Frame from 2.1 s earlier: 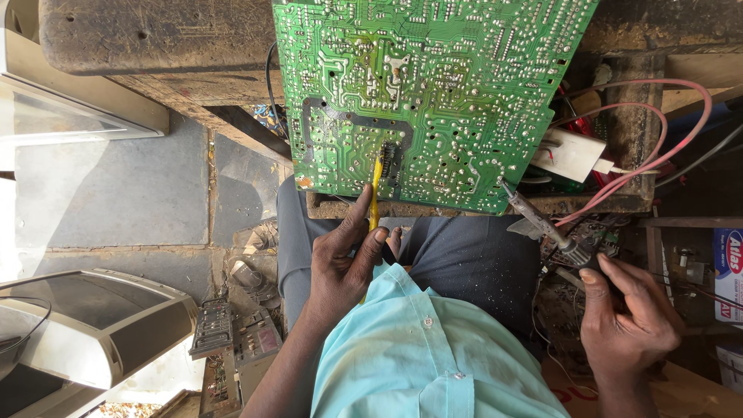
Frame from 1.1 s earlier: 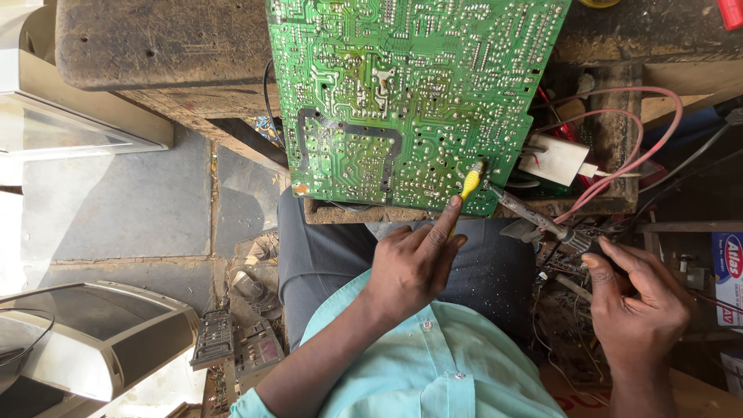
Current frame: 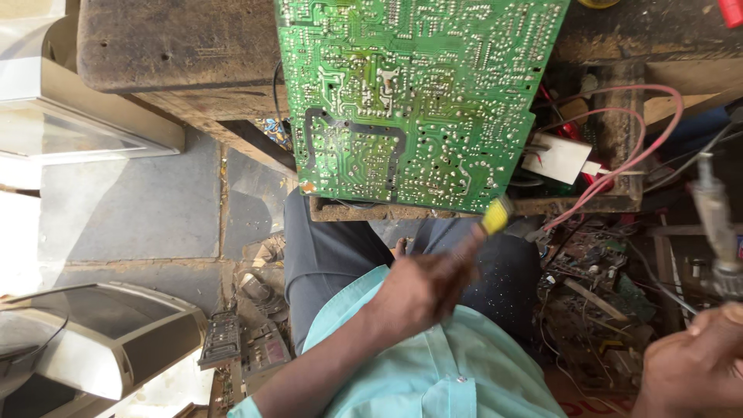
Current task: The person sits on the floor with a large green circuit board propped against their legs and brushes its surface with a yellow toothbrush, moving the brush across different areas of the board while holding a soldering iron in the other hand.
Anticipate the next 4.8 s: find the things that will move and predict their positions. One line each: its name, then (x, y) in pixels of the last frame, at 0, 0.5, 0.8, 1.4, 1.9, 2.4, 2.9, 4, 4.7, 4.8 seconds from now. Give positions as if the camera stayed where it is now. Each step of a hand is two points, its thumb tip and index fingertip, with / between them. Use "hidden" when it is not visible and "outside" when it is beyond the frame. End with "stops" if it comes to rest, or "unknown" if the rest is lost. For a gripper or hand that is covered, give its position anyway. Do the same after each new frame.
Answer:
yellow toothbrush: (488, 225) (487, 268) (344, 208) (280, 200) (279, 201) (294, 197) (301, 197) (299, 196) (365, 217) (392, 219)
soldering iron: (722, 242) (602, 244) (584, 251) (576, 246) (575, 241) (599, 228) (594, 235) (557, 244) (550, 241) (549, 241)
left hand: (463, 286)/(478, 233) (458, 301)/(486, 260) (361, 236)/(341, 208) (327, 211)/(290, 191) (328, 212)/(289, 191) (336, 211)/(301, 183) (338, 211)/(305, 182) (334, 210)/(305, 183) (369, 244)/(357, 217) (394, 248)/(383, 223)
right hand: (723, 311)/(692, 324) (650, 280)/(654, 268) (623, 277)/(629, 266) (612, 274)/(622, 265) (609, 268)/(620, 258) (642, 248)/(655, 238) (633, 255)/(647, 246) (582, 272)/(593, 264) (572, 266)/(584, 259) (571, 265)/(583, 258)

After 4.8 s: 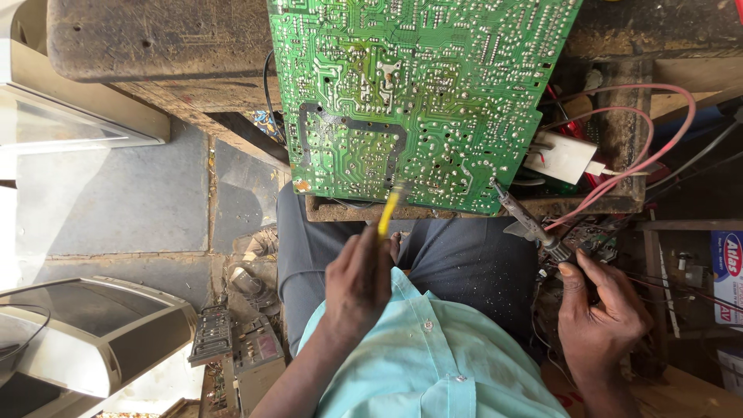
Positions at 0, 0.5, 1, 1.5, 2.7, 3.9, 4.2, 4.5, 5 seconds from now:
yellow toothbrush: (388, 216) (443, 185) (470, 189) (481, 226) (286, 199) (248, 169) stops
soldering iron: (544, 238) (538, 237) (536, 237) (683, 246) (617, 240) (607, 253) (611, 250) (601, 252) (590, 253)
left hand: (389, 245)/(378, 220) (440, 232)/(429, 188) (458, 234)/(464, 199) (442, 275)/(469, 232) (313, 232)/(286, 203) (292, 176)/(261, 162) (289, 181)/(259, 166) stops
right hand: (566, 263)/(578, 256) (560, 260)/(571, 253) (556, 261)/(568, 253) (688, 292)/(692, 280) (648, 279)/(652, 264) (651, 290)/(667, 278) (653, 295)/(669, 281) (641, 292)/(664, 262) (625, 291)/(642, 283)

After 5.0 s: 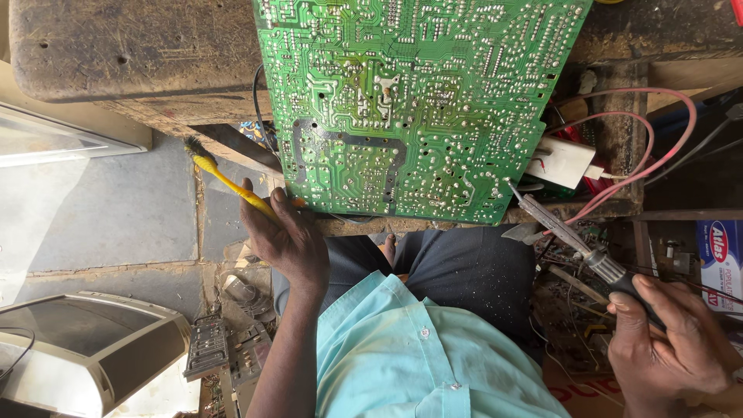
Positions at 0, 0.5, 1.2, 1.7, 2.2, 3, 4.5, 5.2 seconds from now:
yellow toothbrush: (232, 185) (234, 188) (236, 189) (235, 188) (238, 187) (241, 186) (433, 198) (474, 186)
soldering iron: (587, 252) (571, 252) (564, 252) (555, 245) (572, 239) (586, 235) (568, 222) (557, 223)
left hand: (277, 193)/(243, 178) (278, 197)/(245, 181) (279, 197)/(250, 181) (278, 197)/(251, 180) (280, 196)/(255, 180) (280, 194)/(255, 178) (422, 236)/(416, 201) (448, 236)/(462, 194)
right hand: (623, 289)/(640, 281) (597, 286)/(613, 279) (591, 280)/(604, 271) (582, 275)/(589, 260) (599, 268)/(615, 257) (623, 259)/(642, 246) (599, 246)/(613, 233) (586, 247)/(597, 233)

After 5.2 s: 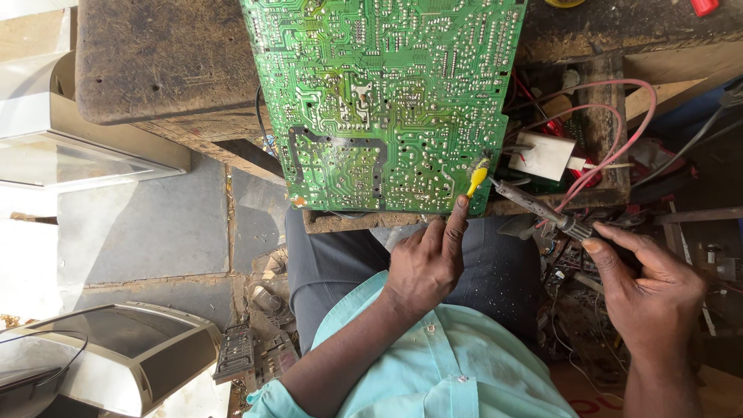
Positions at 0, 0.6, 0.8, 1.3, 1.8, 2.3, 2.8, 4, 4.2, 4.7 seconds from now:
yellow toothbrush: (472, 187) (497, 218) (493, 227) (377, 198) (375, 200) (381, 201) (415, 203) (471, 190) (481, 181) (496, 221)
soldering iron: (561, 221) (688, 220) (644, 220) (566, 235) (565, 236) (566, 235) (578, 230) (599, 205) (592, 207) (616, 237)
left hand: (452, 236)/(460, 194) (475, 267)/(487, 216) (462, 275)/(481, 237) (382, 238)/(368, 197) (381, 241)/(367, 199) (387, 241)/(372, 197) (417, 248)/(404, 201) (465, 242)/(454, 193) (471, 235)/(465, 190) (473, 272)/(484, 219)
right hand: (592, 244)/(602, 230) (700, 274)/(714, 261) (673, 262)/(686, 251) (597, 260)/(608, 250) (597, 262)/(608, 252) (594, 262)/(605, 251) (609, 251)/(624, 240) (638, 214)/(651, 204) (631, 221)/(645, 208) (685, 257)/(688, 248)

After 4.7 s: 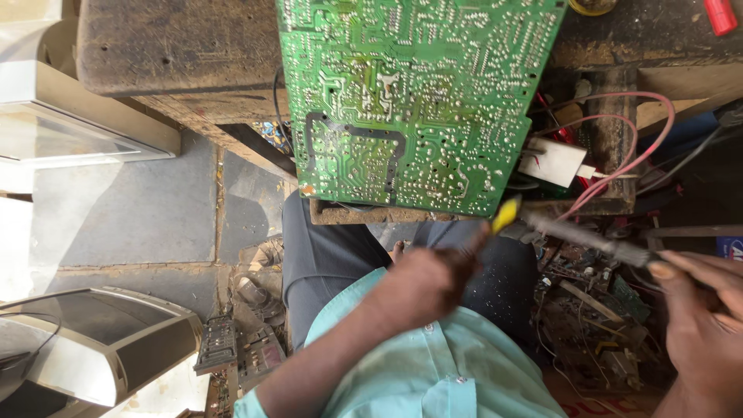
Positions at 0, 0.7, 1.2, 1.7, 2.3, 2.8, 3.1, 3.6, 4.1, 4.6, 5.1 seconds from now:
yellow toothbrush: (497, 224) (434, 212) (350, 192) stops
soldering iron: (609, 246) (617, 241) (578, 242) (575, 242) (569, 242) (571, 245) (574, 247) (563, 243) (550, 248) stops
left hand: (471, 274)/(486, 221) (424, 259)/(428, 249) (362, 234)/(345, 192) stops
right hand: (675, 269)/(678, 260) (663, 266)/(666, 263) (612, 268)/(617, 265) (611, 267)/(616, 265) (603, 268)/(609, 264) (606, 271)/(609, 269) (610, 273)/(611, 270) (592, 269)/(598, 265) (565, 280)/(581, 264) (553, 280)/(565, 267) (563, 280)/(575, 268)

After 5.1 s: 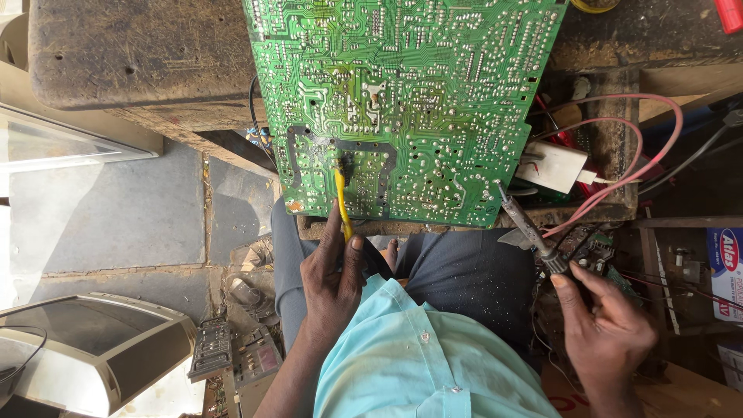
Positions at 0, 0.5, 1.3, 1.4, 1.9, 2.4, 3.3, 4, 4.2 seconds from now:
yellow toothbrush: (341, 201) (422, 213) (475, 185) (475, 185) (470, 191) (465, 185) (279, 207) (264, 201) (238, 196)
soldering iron: (542, 247) (544, 242) (538, 237) (537, 237) (696, 241) (622, 232) (562, 244) (563, 242) (575, 233)
left hand: (358, 241)/(337, 200) (422, 255)/(410, 210) (455, 239)/(461, 195) (450, 240)/(462, 193) (454, 244)/(457, 193) (450, 257)/(465, 204) (305, 237)/(268, 203) (293, 229)/(254, 201) (273, 219)/(228, 196)
right hand: (560, 281)/(571, 268) (565, 272)/(577, 258) (556, 264)/(569, 247) (554, 266)/(567, 249) (696, 297)/(683, 284) (637, 278)/(644, 262) (589, 274)/(599, 263) (590, 269)/(599, 257) (611, 257)/(620, 244)

